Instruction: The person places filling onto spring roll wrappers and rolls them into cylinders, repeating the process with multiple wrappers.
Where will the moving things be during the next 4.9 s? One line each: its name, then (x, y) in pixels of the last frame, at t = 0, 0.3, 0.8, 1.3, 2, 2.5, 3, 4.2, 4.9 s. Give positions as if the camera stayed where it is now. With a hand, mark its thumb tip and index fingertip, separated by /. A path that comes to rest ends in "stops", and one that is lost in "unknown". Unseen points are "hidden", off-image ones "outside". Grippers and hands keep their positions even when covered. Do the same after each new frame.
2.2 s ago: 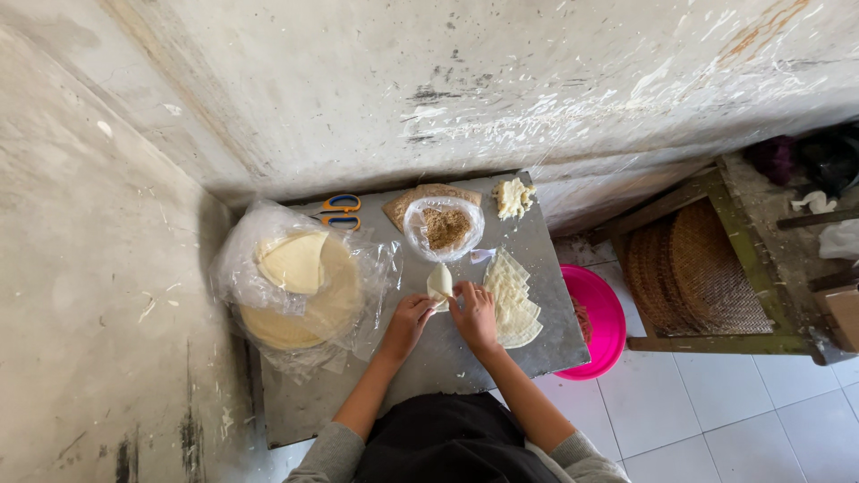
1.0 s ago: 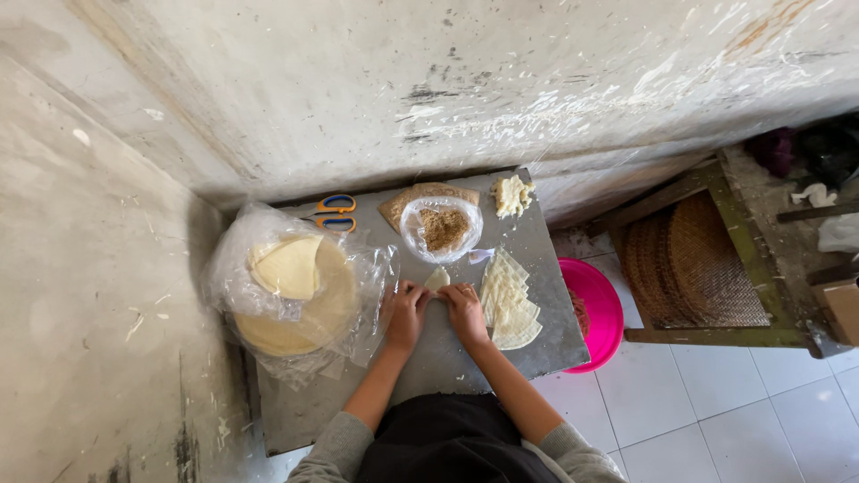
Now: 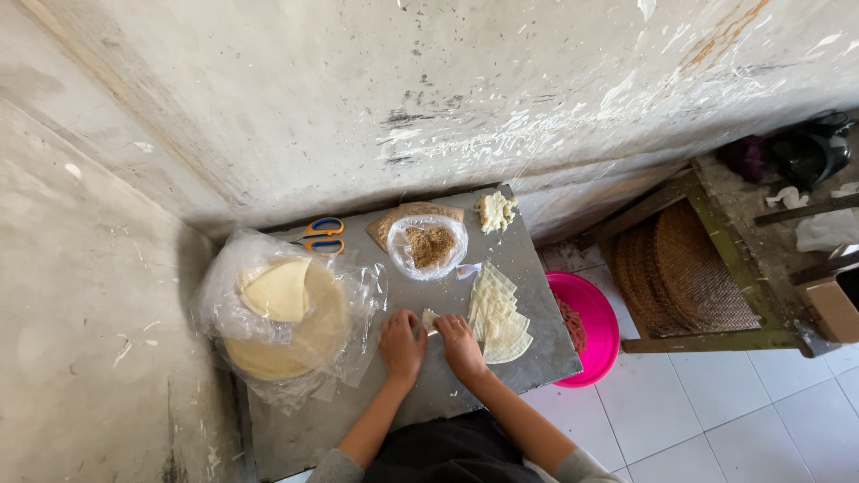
spring roll wrapper: (429, 322) (424, 316) (415, 313) (595, 333) hidden hidden hidden hidden hidden
spring roll wrapper: hidden hidden hidden hidden (511, 348) (492, 349) (424, 315) (438, 307) (438, 307)
small white plastic scoop: (468, 271) (468, 271) (468, 271) (468, 271) (468, 271) (468, 271) (468, 271) (428, 252) (444, 269)
left hand: (423, 329)/(413, 320) (412, 331)/(403, 318) (407, 349)/(396, 333) (496, 356)/(477, 351) (498, 360)/(479, 350) (468, 351)/(464, 347) (405, 310)/(399, 311) (413, 323)/(401, 309) (424, 326)/(409, 313)
right hand: (445, 334)/(439, 323) (438, 327)/(430, 296) (426, 318)/(421, 310) (595, 334)/(600, 331) (522, 323)/(530, 322) (524, 321)/(531, 319) (496, 288)/(498, 272) (435, 255)/(434, 252) (452, 275)/(451, 269)

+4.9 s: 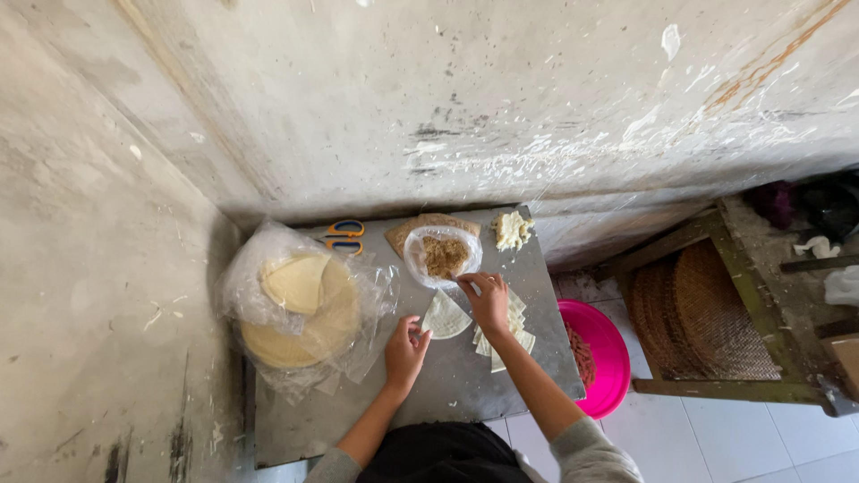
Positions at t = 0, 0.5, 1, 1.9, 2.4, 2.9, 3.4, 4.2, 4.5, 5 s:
small white plastic scoop: (454, 279) (444, 320) (466, 308) (471, 287) stops
left hand: (430, 333)/(416, 319) (428, 332)/(416, 319) (428, 333)/(416, 318) (432, 341)/(437, 327) (433, 328)/(433, 323) (437, 320)/(430, 319) (439, 325)/(433, 319) (438, 314)/(433, 312) (438, 336)/(432, 335) (423, 325)/(412, 318)
right hand: (461, 285)/(461, 279) (461, 326)/(459, 327) (478, 305)/(473, 304) (455, 323)/(461, 311) (446, 336)/(444, 320) (444, 318)/(447, 307) (450, 324)/(451, 315) (450, 313)/(449, 306) (450, 330)/(451, 327) (465, 344)/(448, 315)

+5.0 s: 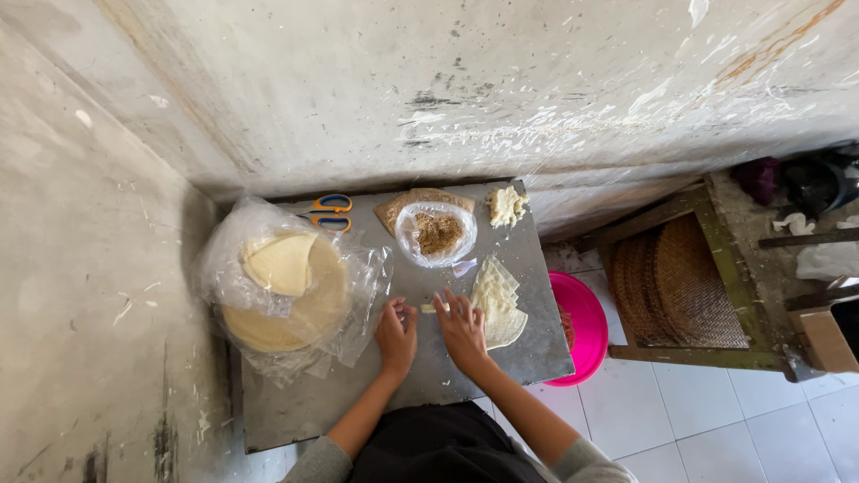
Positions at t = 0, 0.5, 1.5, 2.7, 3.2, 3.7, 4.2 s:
spring roll wrapper: hidden hidden (446, 312) (430, 307) stops
small white plastic scoop: (464, 268) (464, 268) (464, 268) (426, 243) (440, 239) (452, 242) (438, 309)
left hand: (414, 308)/(403, 300) (428, 320)/(420, 311) (421, 335)/(427, 326) (413, 312)/(409, 300) (414, 313)/(409, 303) (415, 314)/(406, 304) (414, 323)/(407, 308)
right hand: (457, 326)/(439, 297) (449, 302)/(456, 281) (503, 284)/(504, 276) (432, 243)/(433, 239) (446, 243)/(447, 239) (457, 248)/(460, 244) (450, 311)/(445, 309)

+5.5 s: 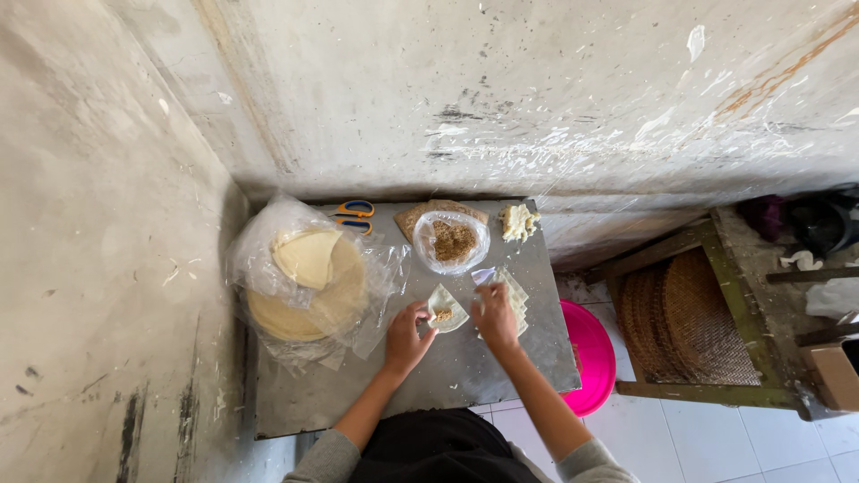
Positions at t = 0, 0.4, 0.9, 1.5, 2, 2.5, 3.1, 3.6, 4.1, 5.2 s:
spring roll wrapper: (444, 311) (445, 309) (444, 307) (442, 308) (442, 309) (442, 306) (440, 301) (440, 302) (440, 300) (436, 295)
left hand: (436, 330)/(425, 306) (434, 337)/(437, 324) (437, 332)/(437, 324) (433, 322)/(432, 309) (435, 322)/(434, 311) (435, 323)/(434, 315) (436, 314)/(428, 309) (437, 311)/(432, 309) (436, 314)/(431, 309) (416, 313)/(405, 306)
right hand: (474, 301)/(478, 291) (455, 319)/(461, 310) (446, 330)/(446, 315) (447, 334)/(447, 315) (453, 336)/(443, 319) (446, 338)/(445, 315) (450, 313)/(446, 309) (451, 312)/(450, 306) (447, 311)/(446, 305) (443, 311)/(438, 284)

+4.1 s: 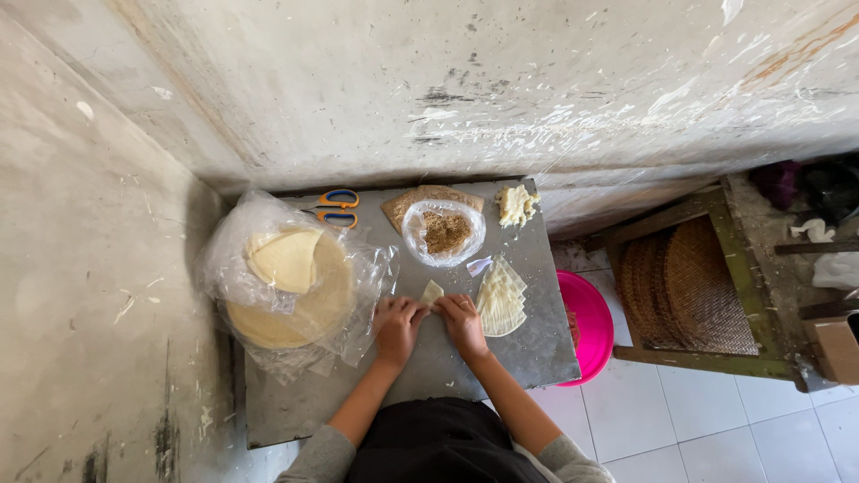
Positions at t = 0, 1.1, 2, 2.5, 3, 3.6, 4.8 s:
spring roll wrapper: hidden hidden (485, 323) (429, 304) (438, 307) (437, 303) (429, 305)
small white plastic scoop: (479, 266) (479, 266) (479, 266) (479, 266) (436, 237) (437, 229) hidden
left hand: (427, 312)/(423, 307) (407, 311)/(395, 304) (470, 326)/(459, 329) (415, 317)/(406, 322) (421, 319)/(416, 305) stops
right hand: (439, 308)/(439, 302) (436, 306)/(430, 278) (540, 287)/(539, 277) (484, 269)/(483, 265) (445, 239)/(444, 236) (445, 238)/(447, 234) (452, 308)/(449, 305)

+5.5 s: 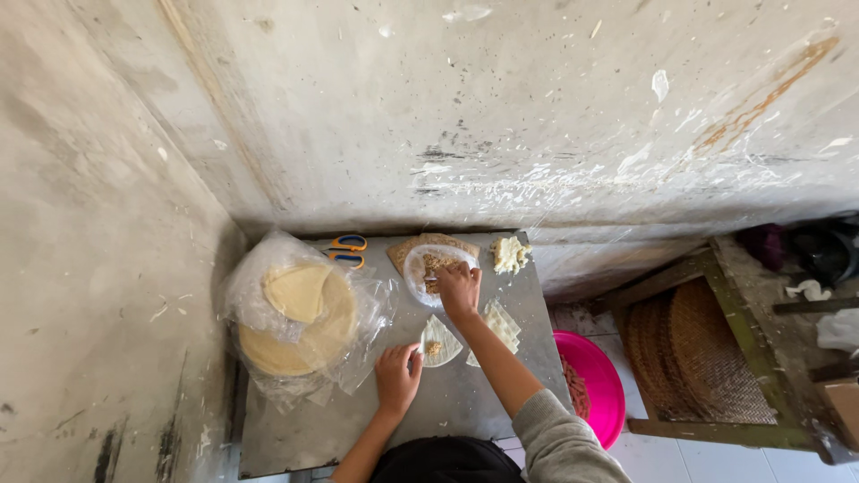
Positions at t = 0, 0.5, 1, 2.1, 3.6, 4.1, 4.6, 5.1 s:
small white plastic scoop: hidden (443, 280) (440, 344) (464, 315) stops
right hand: (441, 276)/(438, 274) (450, 287)/(452, 284) (464, 349)/(449, 343) (459, 346)/(464, 335) (446, 349)/(442, 344) (442, 345)/(446, 340) (441, 345)/(440, 340) (451, 369)/(443, 355)

